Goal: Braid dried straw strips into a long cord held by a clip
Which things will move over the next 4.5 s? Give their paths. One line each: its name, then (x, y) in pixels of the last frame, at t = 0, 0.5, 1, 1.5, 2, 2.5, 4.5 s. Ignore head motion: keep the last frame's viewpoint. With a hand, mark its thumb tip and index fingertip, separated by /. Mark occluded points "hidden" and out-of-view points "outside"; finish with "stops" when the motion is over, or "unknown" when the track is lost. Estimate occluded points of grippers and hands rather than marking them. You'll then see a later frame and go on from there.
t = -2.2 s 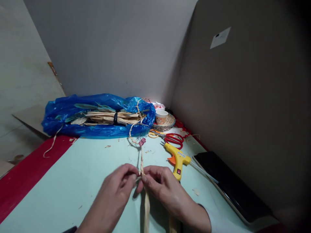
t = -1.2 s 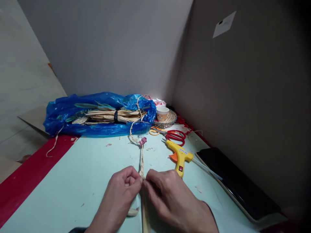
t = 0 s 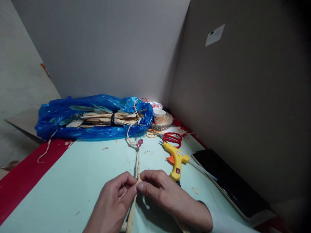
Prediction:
braided straw cord with loose strips: (138, 170) (140, 170) (140, 168) (139, 172) (140, 172) (139, 172) (141, 176)
left hand: (143, 184)/(138, 191) (145, 191)/(145, 207) (137, 179)/(133, 192) (142, 182)/(142, 194) (143, 186)/(146, 196) (144, 182)/(143, 199) (137, 194)/(138, 190)
right hand: (140, 186)/(143, 194) (141, 182)/(146, 201) (139, 178)/(137, 200) (144, 189)/(150, 204) (143, 204)/(138, 206) (139, 204)/(140, 212) (139, 190)/(141, 193)

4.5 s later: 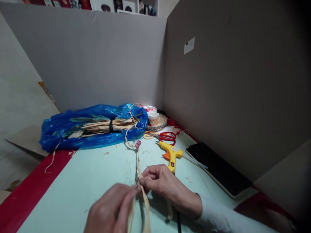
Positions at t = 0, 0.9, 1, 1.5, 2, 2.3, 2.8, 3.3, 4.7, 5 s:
left hand: (136, 186)/(137, 184) (143, 180)/(141, 190) (143, 180)/(142, 188) (144, 184)/(142, 187) (141, 184)/(142, 180) (141, 186)/(144, 187) unknown
right hand: (137, 182)/(140, 185) (148, 190)/(146, 196) (146, 194)/(142, 196) (141, 190)/(140, 190) (142, 186)/(142, 193) (141, 181)/(145, 196) (139, 178)/(141, 198) (141, 177)/(140, 192) (138, 206)/(141, 198) (141, 189)/(140, 196)

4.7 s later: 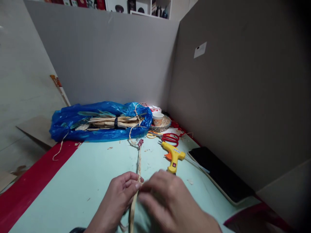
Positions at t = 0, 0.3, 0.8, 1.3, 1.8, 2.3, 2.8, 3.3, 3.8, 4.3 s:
left hand: (145, 180)/(143, 183) (145, 178)/(140, 175) unknown
right hand: (139, 198)/(142, 192) (142, 184)/(141, 191) (141, 180)/(143, 199) (142, 181)/(142, 196) (145, 182)/(143, 199) (153, 184)/(153, 193) (143, 196)/(142, 183) (139, 181)/(138, 185) (146, 188)/(145, 195) (144, 187)/(146, 189)

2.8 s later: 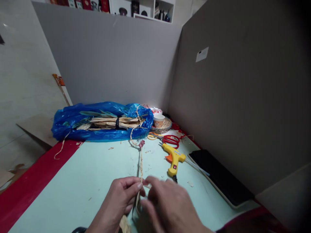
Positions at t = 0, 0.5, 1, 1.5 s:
left hand: (148, 181)/(148, 187) (148, 184)/(142, 181) unknown
right hand: (145, 196)/(143, 184) (140, 182)/(140, 185) (147, 189)/(146, 195) (146, 188)/(148, 190)

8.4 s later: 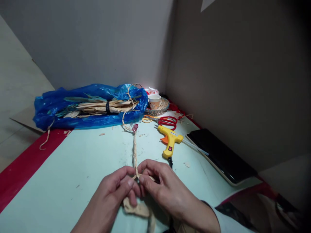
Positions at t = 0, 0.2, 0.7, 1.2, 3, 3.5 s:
left hand: (138, 176)/(141, 176) (138, 172)/(138, 180) (144, 173)/(139, 185) (141, 178)/(139, 183) (129, 187)/(128, 175) (140, 175)/(138, 182)
right hand: (139, 176)/(136, 181) (140, 177)/(137, 181) (146, 182)/(146, 183) (135, 205)/(127, 203) (135, 179)/(127, 188) (140, 185)/(138, 184)

